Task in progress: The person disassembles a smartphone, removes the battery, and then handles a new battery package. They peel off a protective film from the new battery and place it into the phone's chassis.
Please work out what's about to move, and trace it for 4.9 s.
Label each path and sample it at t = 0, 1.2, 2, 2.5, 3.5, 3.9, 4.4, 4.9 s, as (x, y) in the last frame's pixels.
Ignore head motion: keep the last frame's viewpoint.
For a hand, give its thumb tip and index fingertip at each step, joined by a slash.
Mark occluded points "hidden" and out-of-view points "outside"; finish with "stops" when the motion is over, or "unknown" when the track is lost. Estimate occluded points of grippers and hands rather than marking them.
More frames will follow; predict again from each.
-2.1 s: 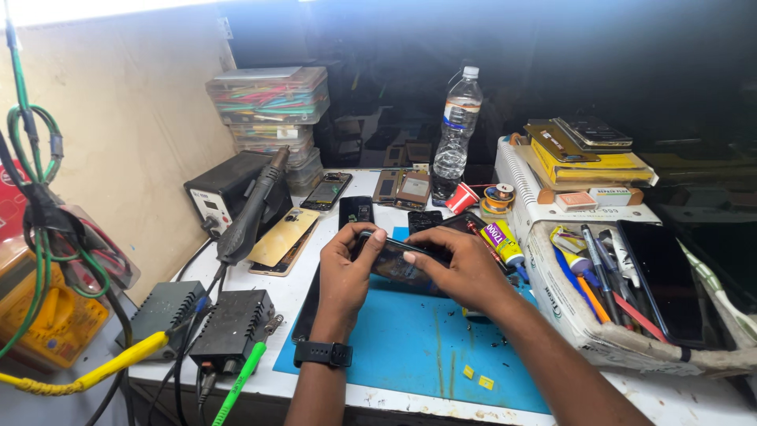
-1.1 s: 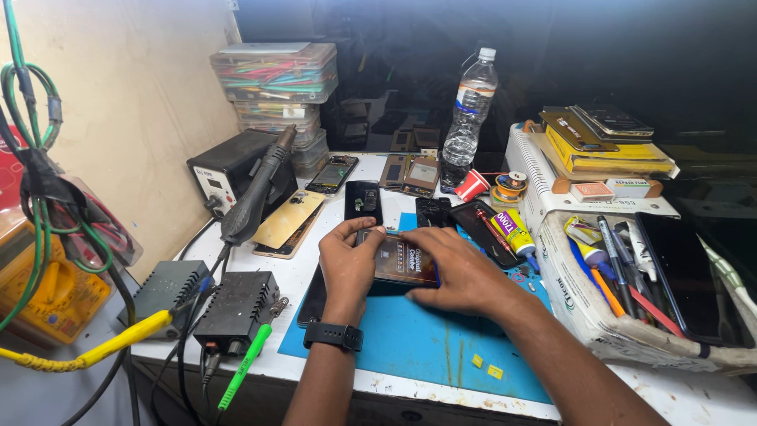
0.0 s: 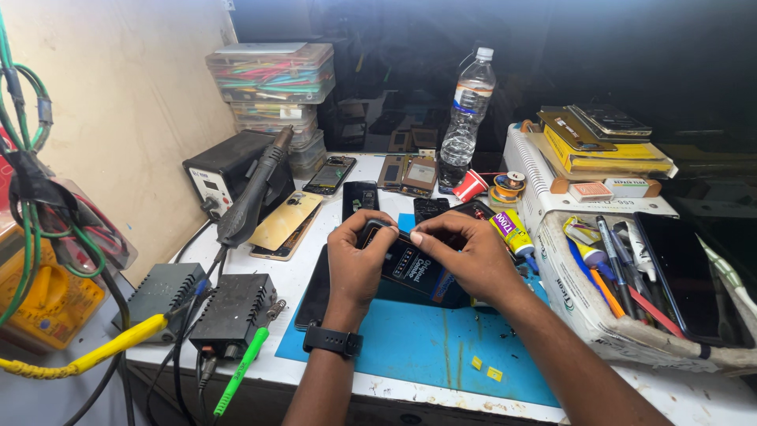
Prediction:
smartphone with printed screen film: (416, 265) (419, 269) (418, 265) (433, 267) (434, 266) (438, 264) (437, 266) (445, 255)
left hand: (392, 228)/(396, 226) (406, 238)/(408, 233) (396, 230)/(404, 230) (420, 249)/(420, 246) (431, 250)/(429, 244) (430, 246)/(429, 241) (430, 248)/(428, 243) (439, 257)/(427, 242)
right hand: (417, 242)/(415, 237) (417, 244)/(417, 238) (429, 256)/(425, 242) (445, 258)/(447, 245) (444, 252)/(445, 244) (478, 222)/(467, 219) (459, 259)/(460, 238) (460, 255)/(464, 226)

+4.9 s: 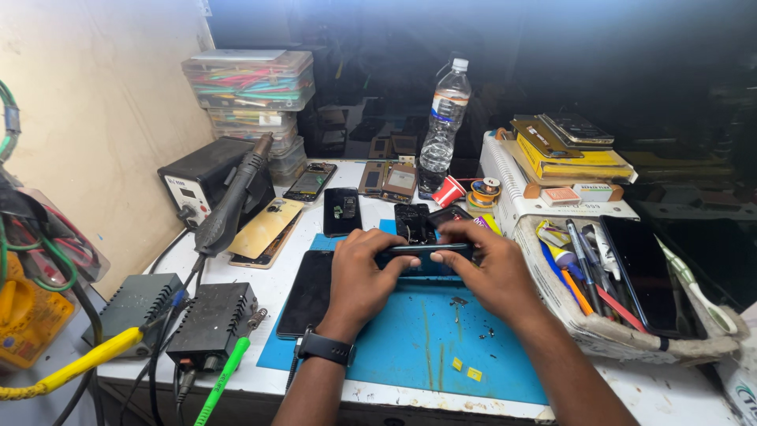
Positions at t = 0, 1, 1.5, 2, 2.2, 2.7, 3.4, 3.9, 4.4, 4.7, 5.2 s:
smartphone with printed screen film: (423, 259) (424, 251) (414, 274) (424, 275) (426, 276) (424, 277) (424, 273) (433, 272) stops
left hand: (417, 261)/(406, 247) (412, 244)/(404, 225) (408, 256)/(407, 251) (416, 261)/(414, 252) (416, 261)/(416, 254) (417, 261)/(415, 254) (420, 258)/(416, 252) (443, 255)/(438, 252) stops
right hand: (438, 259)/(442, 230) (447, 246)/(445, 230) (424, 268)/(427, 250) (438, 252)/(433, 243) (436, 259)/(433, 255) (435, 260)/(434, 252) (452, 260)/(449, 248) (451, 259)/(451, 248) (450, 259)/(453, 249) (455, 258)/(451, 248) (464, 253)/(465, 250)

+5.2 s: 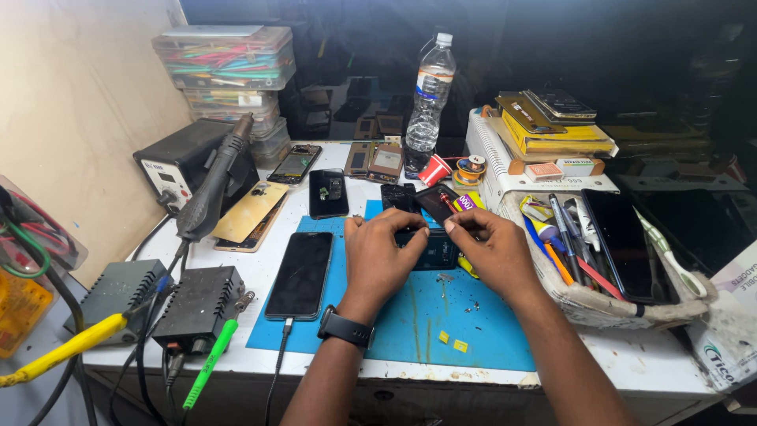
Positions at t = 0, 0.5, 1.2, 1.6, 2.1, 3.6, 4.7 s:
smartphone with printed screen film: (420, 250) (417, 249) (406, 250) (406, 251) (406, 247) (377, 179) (344, 192)
left hand: (426, 232)/(423, 229) (430, 232)/(427, 227) (439, 232)/(435, 230) (441, 232)/(439, 230) (390, 228)/(390, 222) (354, 164)/(372, 158) (339, 171)/(340, 170)
right hand: (449, 230)/(451, 227) (446, 232)/(445, 225) (449, 233)/(450, 227) (449, 232)/(451, 226) (449, 221)/(446, 218) (385, 212)/(395, 165) (440, 173)/(440, 217)

